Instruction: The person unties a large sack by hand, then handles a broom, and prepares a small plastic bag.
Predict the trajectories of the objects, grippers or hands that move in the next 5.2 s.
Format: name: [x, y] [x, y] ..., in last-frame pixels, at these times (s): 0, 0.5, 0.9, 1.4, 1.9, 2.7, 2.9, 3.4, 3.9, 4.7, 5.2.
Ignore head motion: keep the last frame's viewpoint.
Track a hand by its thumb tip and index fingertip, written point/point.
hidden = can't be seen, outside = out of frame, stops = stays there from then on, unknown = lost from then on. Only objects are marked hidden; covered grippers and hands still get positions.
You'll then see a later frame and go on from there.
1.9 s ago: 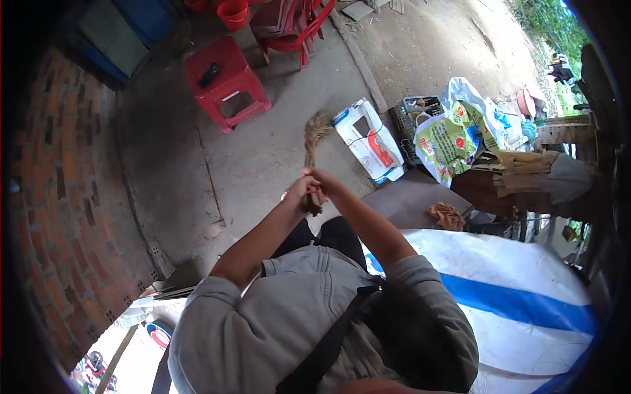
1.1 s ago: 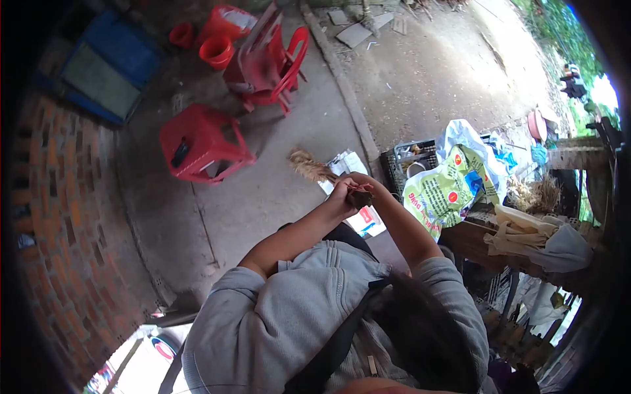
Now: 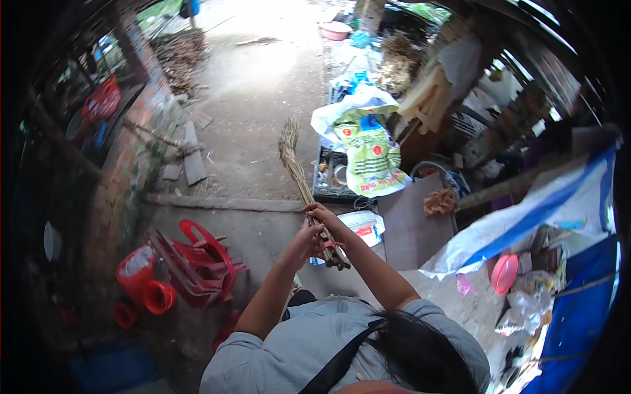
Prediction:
short straw broom: [308, 197] [407, 266] [456, 309] [485, 280] [458, 252] [445, 258] stops
small pink plastic bag: [463, 285] [463, 285] [463, 285] [463, 285] [463, 285] [463, 285] [463, 285] [465, 281] [520, 275] [545, 304] [517, 327]
left hand: [319, 227]/[318, 217] [455, 285]/[456, 281] [505, 332]/[506, 324] [529, 274]/[529, 272] [508, 235]/[501, 229] [489, 289]/[486, 289] [484, 288]/[480, 284] [473, 289]/[471, 286] [527, 277]/[525, 282] [567, 301]/[565, 298] [529, 330]/[530, 328]
right hand: [311, 214]/[305, 210] [464, 282]/[452, 289] [497, 323]/[490, 322] [510, 309]/[506, 306] [516, 312]/[512, 312] [502, 290]/[500, 290] [498, 287]/[496, 287] [493, 296]/[491, 297] [525, 286]/[527, 282] [550, 302]/[551, 299] [536, 323]/[535, 323]

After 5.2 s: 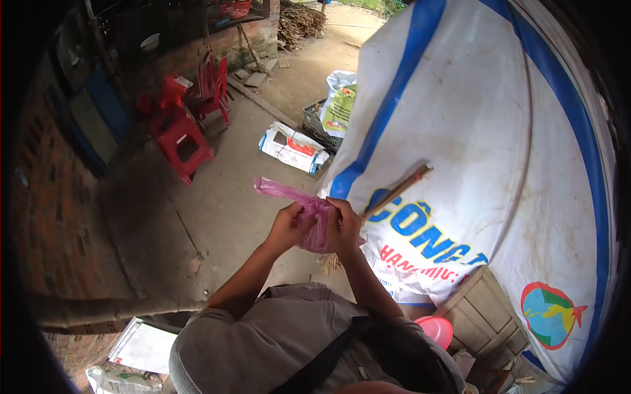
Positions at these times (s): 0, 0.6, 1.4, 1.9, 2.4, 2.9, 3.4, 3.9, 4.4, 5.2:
small pink plastic bag: [311, 217] [263, 130] [226, 65] [232, 45] [251, 28] [259, 28] [271, 16] [284, 26] [288, 31] [299, 27]
left hand: [316, 219]/[316, 206] [238, 107]/[244, 112] [207, 42]/[213, 42] [220, 27]/[224, 27] [235, 17]/[238, 19] [252, 15]/[253, 17] [271, 3]/[269, 5] [289, 29]/[291, 31] [287, 38]/[289, 39] [277, 34]/[278, 37]
right hand: [334, 208]/[330, 201] [277, 111]/[278, 101] [247, 44]/[250, 40] [234, 32]/[240, 28] [268, 8]/[265, 8] [274, 10]/[271, 11] [277, 2]/[277, 4] [285, 1]/[288, 2] [289, 3]/[291, 5] [302, 17]/[301, 19]

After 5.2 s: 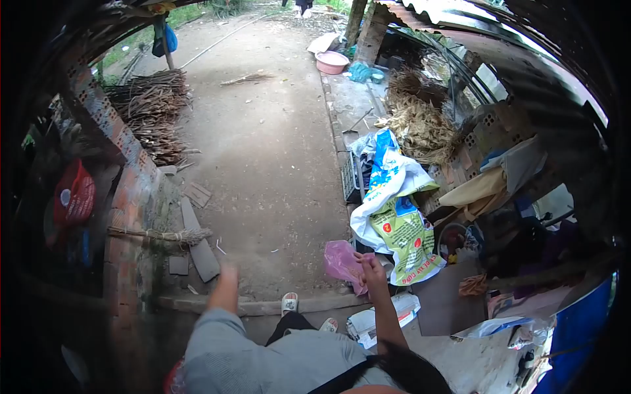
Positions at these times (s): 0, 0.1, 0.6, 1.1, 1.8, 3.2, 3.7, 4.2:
small pink plastic bag: [344, 263] [340, 255] [303, 247] [303, 265] [322, 275] [266, 268] [262, 304] [252, 160]
left hand: [227, 245]/[235, 248] [215, 175]/[226, 175] [279, 260]/[284, 267] [308, 240]/[314, 245] [273, 241]/[280, 234] [259, 277]/[271, 267] [249, 305]/[261, 295] [252, 184]/[252, 177]
right hand: [362, 259]/[357, 259] [362, 254]/[355, 254] [336, 243]/[329, 241] [320, 252]/[319, 234] [351, 256]/[343, 246] [287, 283]/[282, 276] [260, 317]/[272, 306] [261, 191]/[260, 188]

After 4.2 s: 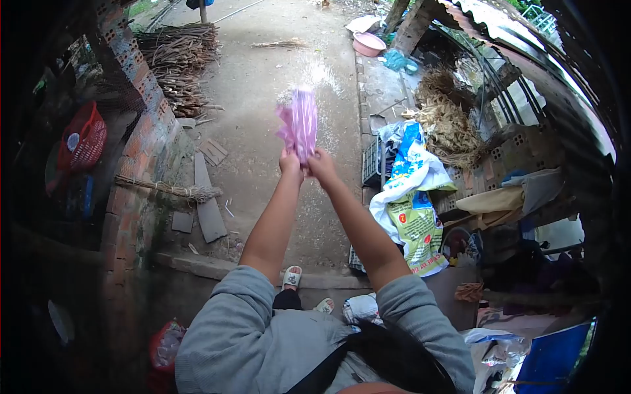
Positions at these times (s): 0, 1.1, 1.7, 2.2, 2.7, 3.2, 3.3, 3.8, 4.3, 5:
small pink plastic bag: [300, 125] [303, 236] [312, 230] [314, 224] [309, 201] [306, 198] [303, 185] [271, 200] [264, 213] [300, 209]
left hand: [293, 150]/[294, 143] [281, 243]/[287, 237] [303, 227]/[305, 218] [324, 214]/[327, 200] [325, 183]/[323, 180] [313, 171]/[313, 169] [309, 162]/[310, 160] [249, 182]/[254, 181] [246, 193]/[252, 192] [291, 206]/[284, 191]
right hand: [306, 160]/[304, 156] [328, 214]/[316, 210] [330, 215]/[324, 209] [332, 209]/[320, 205] [319, 198]/[306, 192] [311, 188]/[296, 182] [310, 185]/[296, 177] [321, 215]/[320, 219] [295, 182]/[296, 190] [314, 202]/[305, 200]

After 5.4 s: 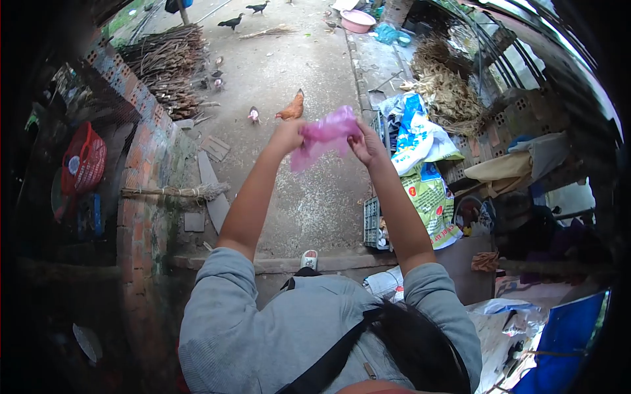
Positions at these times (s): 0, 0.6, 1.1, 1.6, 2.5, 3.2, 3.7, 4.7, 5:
small pink plastic bag: [325, 134] [336, 115] [341, 102] [342, 121] [420, 242] [484, 339] [469, 376] [500, 374] [508, 378]
left hand: [303, 136]/[304, 125] [319, 95]/[321, 86] [317, 92]/[318, 89] [323, 100]/[325, 97] [416, 216]/[422, 211] [497, 307]/[497, 310] [467, 373]/[472, 369] [500, 379]/[501, 378] [509, 377]/[512, 375]
right hand: [357, 120]/[351, 122] [371, 106]/[368, 114] [368, 110]/[369, 109] [368, 137]/[368, 134] [460, 268]/[436, 260] [486, 375]/[494, 355] [469, 386]/[474, 369] [494, 387]/[501, 388] [504, 386]/[506, 386]

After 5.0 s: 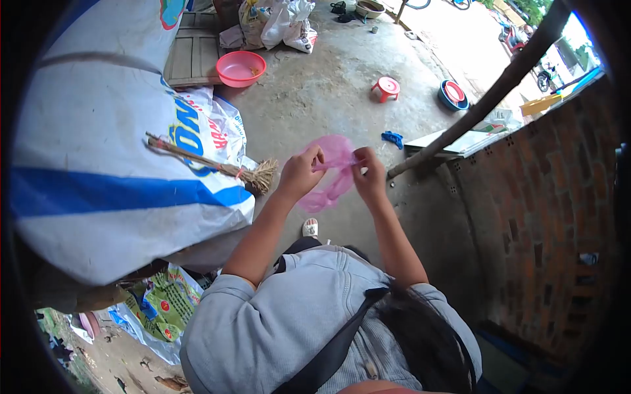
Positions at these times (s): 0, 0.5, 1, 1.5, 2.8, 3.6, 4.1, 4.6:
small pink plastic bag: [325, 172] [324, 93] [285, 42] outside [285, 70] [316, 82] [343, 80] [309, 33]
left hand: [323, 167]/[317, 160] [283, 92]/[281, 90] [286, 24]/[287, 27] outside [294, 83]/[288, 92] [336, 62]/[325, 59] [335, 50]/[330, 43] [360, 46]/[354, 35]
right hand: [354, 165]/[356, 156] [356, 73]/[359, 68] [294, 50]/[302, 34] outside [263, 62]/[265, 66] [314, 82]/[291, 86] [320, 99]/[314, 105] [284, 31]/[279, 31]

